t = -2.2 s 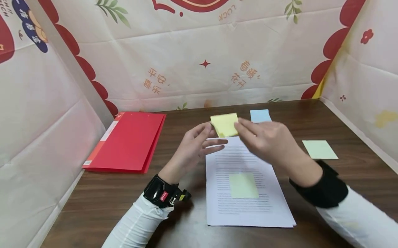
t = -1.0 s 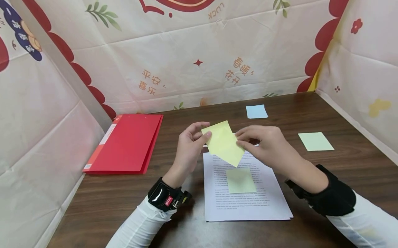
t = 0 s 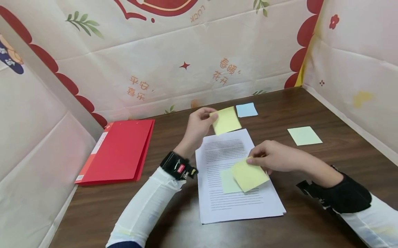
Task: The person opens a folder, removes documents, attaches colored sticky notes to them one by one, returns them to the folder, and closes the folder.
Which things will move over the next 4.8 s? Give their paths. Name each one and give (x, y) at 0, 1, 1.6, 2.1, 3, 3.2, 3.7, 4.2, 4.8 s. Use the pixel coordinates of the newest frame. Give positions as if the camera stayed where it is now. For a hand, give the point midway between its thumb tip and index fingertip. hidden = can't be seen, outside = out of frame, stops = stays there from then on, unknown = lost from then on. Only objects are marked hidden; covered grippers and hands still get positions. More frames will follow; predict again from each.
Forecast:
yellow sticky note pad: (226, 121) (325, 156) (313, 154) stops
single yellow sticky note: (249, 174) (253, 221) (246, 167) (234, 159) (230, 161) (229, 161) (232, 160) stops
left hand: (226, 114) (318, 149) (245, 145) (233, 164) (231, 169) (231, 170) (230, 171) (244, 185) (251, 197)
right hand: (253, 164) (255, 209) (255, 161) (242, 154) (232, 164) (235, 164) (245, 163) (249, 158) (265, 135)

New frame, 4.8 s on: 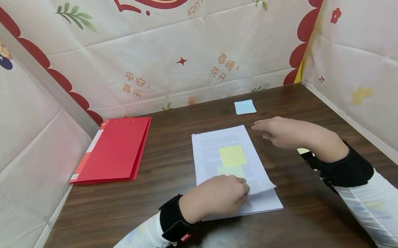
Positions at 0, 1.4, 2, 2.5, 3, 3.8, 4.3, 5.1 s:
blue sticky note pad: (245, 107) (245, 107) (245, 107) (245, 107) (242, 108) (226, 97) (214, 123) (219, 130)
left hand: (250, 197) (164, 127) (231, 176) (231, 177) (230, 177) (231, 166) (215, 127) (222, 135)
right hand: (264, 133) (246, 180) (247, 180) (238, 121) (246, 110) (239, 99) (227, 131) (228, 144)

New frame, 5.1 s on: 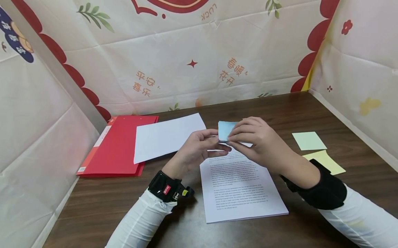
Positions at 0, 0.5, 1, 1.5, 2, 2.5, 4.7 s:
blue sticky note pad: (228, 131) (224, 143) (230, 147) (217, 134) (213, 129) (217, 133) (298, 123)
single blue sticky note: hidden (224, 135) (228, 134) (241, 120) (229, 173) (231, 174) (235, 175)
left hand: (230, 136) (231, 136) (231, 137) (217, 127) (213, 124) (217, 127) (234, 184)
right hand: (235, 145) (233, 149) (239, 138) (252, 129) (242, 173) (238, 180) (313, 119)

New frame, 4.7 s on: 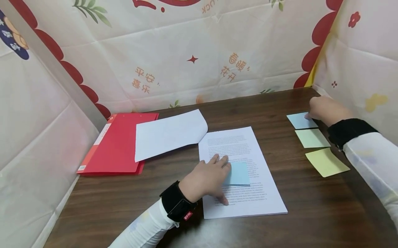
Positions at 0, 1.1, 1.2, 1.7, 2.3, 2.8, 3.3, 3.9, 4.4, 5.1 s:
single yellow sticky note: hidden hidden hidden hidden hidden hidden hidden (240, 154) (238, 158) (230, 142)
stapled white printed document: (238, 170) (238, 170) (238, 170) (238, 170) (238, 170) (238, 170) (240, 170) (238, 169) (239, 174) (224, 152)
left hand: (236, 183) (235, 180) (234, 180) (234, 180) (155, 133) (189, 141) (223, 160) (210, 145) (210, 148) (202, 121)
right hand: (317, 116) (236, 179) (240, 179) (256, 170) (259, 165) (259, 166) (271, 142) (267, 154) (264, 157) (257, 137)

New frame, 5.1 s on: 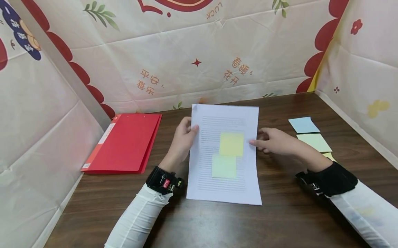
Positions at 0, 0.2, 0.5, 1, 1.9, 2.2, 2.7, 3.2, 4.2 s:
single yellow sticky note: (231, 144) (230, 130) (229, 127) (231, 125) (243, 113) (243, 114) (244, 114) (246, 112) (245, 133)
stapled white printed document: (225, 154) (223, 139) (223, 138) (226, 137) (239, 124) (240, 126) (240, 125) (242, 124) (244, 146)
red folder: (124, 143) (124, 143) (124, 143) (123, 143) (167, 149) (173, 154) (168, 149) (181, 152) (186, 151)
left hand: (205, 123) (197, 115) (194, 112) (154, 141) (161, 120) (152, 116) (149, 108) (142, 120) (200, 158)
right hand: (258, 140) (252, 135) (251, 134) (254, 132) (266, 122) (267, 122) (267, 122) (269, 121) (267, 137)

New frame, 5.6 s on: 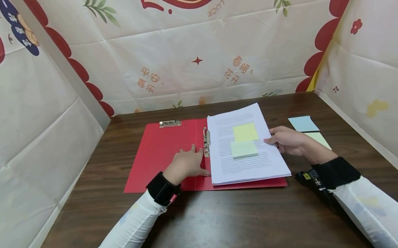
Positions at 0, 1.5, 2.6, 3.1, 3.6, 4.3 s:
single yellow sticky note: (246, 132) (243, 141) stops
left hand: (211, 162) (217, 131) (216, 132) (216, 141) (211, 154) (201, 155)
right hand: (266, 138) (260, 156) unknown

